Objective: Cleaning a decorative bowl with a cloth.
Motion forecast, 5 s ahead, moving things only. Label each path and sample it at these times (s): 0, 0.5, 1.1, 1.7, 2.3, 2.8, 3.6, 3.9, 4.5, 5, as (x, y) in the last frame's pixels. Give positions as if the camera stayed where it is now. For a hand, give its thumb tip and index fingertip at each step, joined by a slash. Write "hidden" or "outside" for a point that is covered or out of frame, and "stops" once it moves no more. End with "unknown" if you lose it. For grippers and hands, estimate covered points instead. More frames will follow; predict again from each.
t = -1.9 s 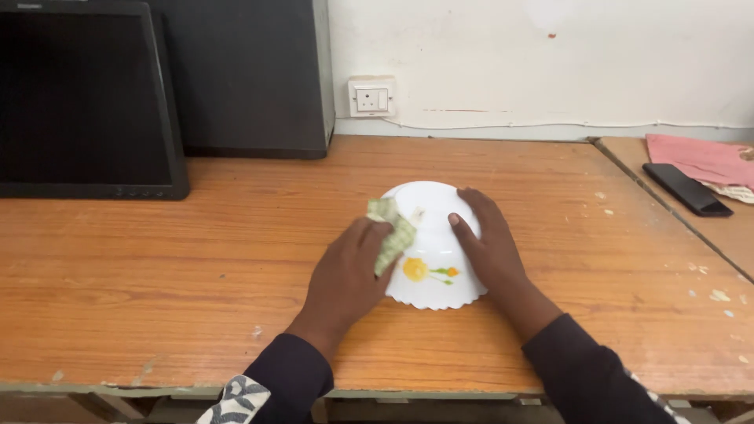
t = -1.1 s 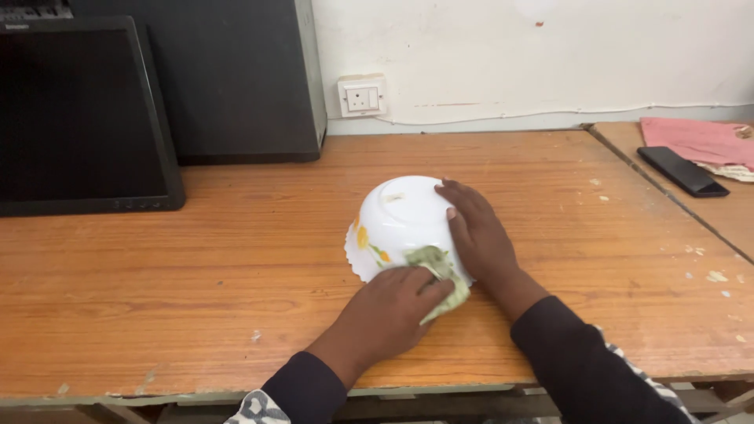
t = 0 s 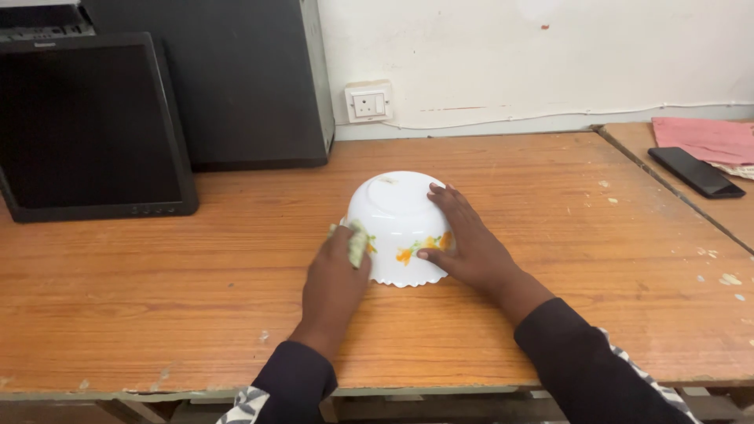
white floral bowl: (401, 230) (403, 229) (414, 243) (417, 231) (406, 223) (403, 224) (401, 224) (401, 226) (419, 245) (418, 247)
pale green cloth: (352, 241) (347, 248) (342, 238) (384, 186) (440, 255) (421, 221) (444, 186) (428, 189) (463, 196) (469, 203)
left hand: (363, 251)/(349, 229) (357, 253)/(342, 246) (358, 253)/(352, 223) (389, 207)/(387, 170) (419, 286)/(441, 274) (420, 241)/(436, 203) (400, 194)/(386, 177) (398, 192)/(373, 175) (399, 206)/(390, 186) (397, 207)/(391, 187)
right hand: (418, 254)/(432, 193) (421, 253)/(435, 192) (445, 214)/(443, 188) (440, 204)/(430, 185) (446, 195)/(429, 184) (443, 202)/(426, 184) (442, 200)/(436, 172) (427, 205)/(420, 181) (467, 197)/(453, 193) (474, 201)/(464, 197)

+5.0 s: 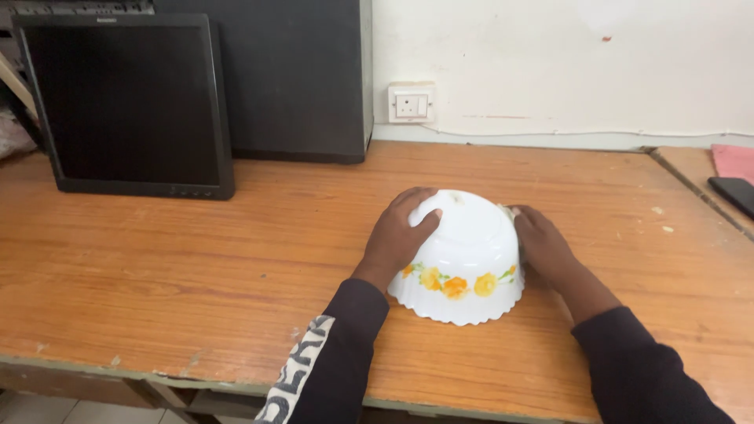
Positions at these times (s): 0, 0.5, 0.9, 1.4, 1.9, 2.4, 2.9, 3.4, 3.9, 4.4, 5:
white floral bowl: (456, 258) (454, 258) (456, 263) (457, 260) (452, 260) (454, 255) (450, 256) (427, 253) (433, 268) (431, 272) (437, 257)
pale green cloth: (510, 217) (509, 221) (454, 209) (479, 210) (515, 227) (427, 241) (506, 209) (499, 230) (491, 225) (493, 235) (457, 226)
left hand: (438, 213)/(433, 192) (435, 212)/(431, 191) (435, 216)/(432, 194) (435, 213)/(425, 199) (428, 212)/(425, 199) (432, 208)/(422, 197) (428, 211)/(422, 197) (451, 216)/(417, 185) (434, 229)/(439, 205) (419, 225)/(431, 214) (429, 210)/(416, 191)
right hand: (516, 215)/(506, 209) (513, 214)/(503, 213) (458, 221)/(446, 203) (489, 220)/(476, 203) (524, 202)/(516, 209) (438, 283)/(426, 275) (511, 203)/(501, 200) (494, 223)/(500, 213) (494, 226)/(482, 213) (491, 227)/(483, 219) (463, 237)/(463, 213)

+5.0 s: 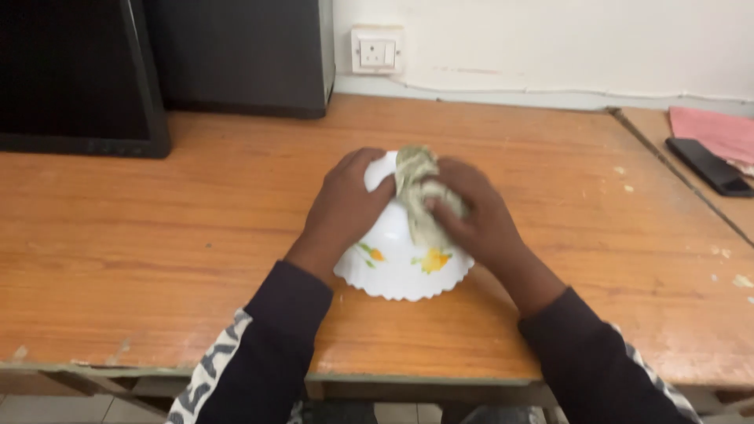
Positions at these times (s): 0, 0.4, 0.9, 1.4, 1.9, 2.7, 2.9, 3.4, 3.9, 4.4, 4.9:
pale green cloth: (424, 192) (432, 187) (420, 182) (429, 162) (431, 165) (433, 186) (456, 180) (452, 175) (447, 173) stops
left hand: (394, 176)/(380, 154) (385, 176)/(377, 154) (388, 179)/(386, 157) (384, 178)/(384, 156) (383, 178)/(383, 155) stops
right hand: (431, 204)/(431, 178) (446, 192)/(432, 179) (432, 191)/(421, 176) (439, 173)/(426, 159) (449, 172)/(436, 156) (452, 184)/(436, 169) (464, 172)/(446, 182) (456, 181)/(448, 169) (463, 158)/(432, 159) (467, 154)/(428, 157) (467, 153)/(427, 157)

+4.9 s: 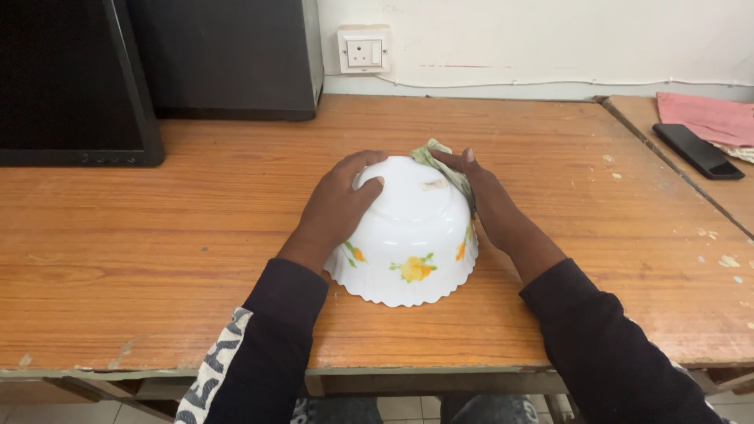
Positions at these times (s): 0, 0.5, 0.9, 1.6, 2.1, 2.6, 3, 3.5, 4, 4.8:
pale green cloth: (443, 167) (467, 186) (448, 169) (435, 170) (444, 171) (422, 189) (436, 182) (424, 176) (440, 158) (415, 162)
right hand: (468, 150)/(428, 154) (506, 142)/(467, 183) (484, 146)/(433, 154) (457, 168)/(446, 162) (460, 176)/(453, 164) (436, 204)/(434, 173) (447, 186)/(456, 161) (419, 208)/(419, 172) (451, 180)/(449, 168) (448, 197)/(435, 148)

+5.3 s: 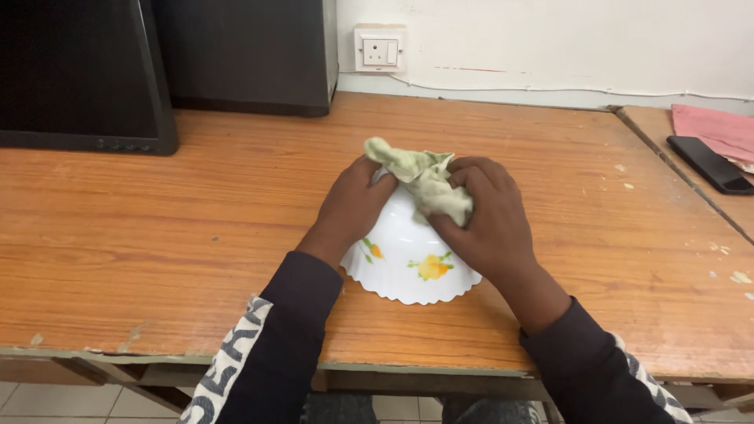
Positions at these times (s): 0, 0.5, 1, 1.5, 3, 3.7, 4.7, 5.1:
pale green cloth: (426, 180) (457, 173) (478, 193) (486, 211) (448, 173) (470, 191) (483, 230) (480, 231)
right hand: (436, 213)/(453, 186) (456, 189)/(450, 160) (484, 185)/(474, 175) (484, 184)/(471, 189) (468, 191)/(465, 164) (471, 192)/(490, 184) (475, 186)/(483, 172) (463, 194)/(473, 184)

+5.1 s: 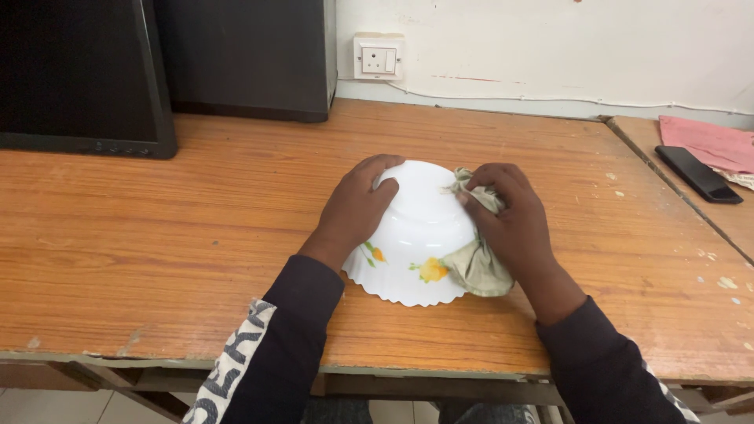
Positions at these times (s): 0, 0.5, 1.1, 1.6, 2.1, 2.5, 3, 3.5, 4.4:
pale green cloth: (478, 236) (478, 230) (448, 213) (469, 201) (442, 211) (446, 207) (474, 193) (478, 200) (476, 204)
right hand: (461, 199)/(471, 189) (465, 259)/(454, 182) (443, 216)/(442, 188) (460, 196)/(468, 168) (436, 214)/(436, 180) (439, 209)/(439, 175) (469, 186)/(465, 175) (477, 191)/(472, 180) (470, 200)/(465, 181)

